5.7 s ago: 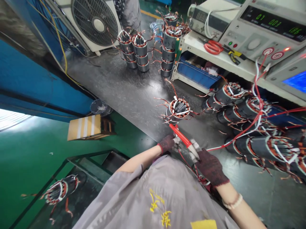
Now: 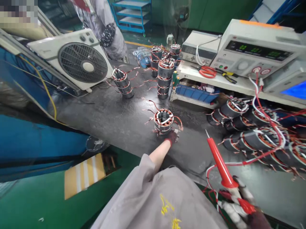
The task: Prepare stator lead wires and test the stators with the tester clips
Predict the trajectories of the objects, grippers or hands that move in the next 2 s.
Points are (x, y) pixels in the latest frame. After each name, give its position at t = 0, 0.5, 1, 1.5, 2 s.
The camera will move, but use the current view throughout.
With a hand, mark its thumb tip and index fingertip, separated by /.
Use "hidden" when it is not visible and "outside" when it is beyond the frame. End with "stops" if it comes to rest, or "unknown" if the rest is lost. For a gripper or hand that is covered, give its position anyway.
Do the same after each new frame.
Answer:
red high-voltage test probe: hidden (214, 162) (205, 171) (199, 173) (199, 171)
small white and red tester clip: hidden (215, 192) (187, 165) (182, 166) (183, 163)

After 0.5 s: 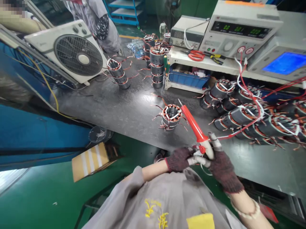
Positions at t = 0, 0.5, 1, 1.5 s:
red high-voltage test probe: (197, 129) (190, 140) (188, 146) (187, 143)
small white and red tester clip: (197, 153) (175, 136) (173, 142) (174, 139)
left hand: (200, 163)/(199, 159) (182, 142)/(183, 144) (180, 147)/(178, 148) (180, 145)/(178, 147)
right hand: (200, 153)/(211, 134) (203, 157)/(202, 142) (199, 157)/(197, 147) (199, 157)/(198, 145)

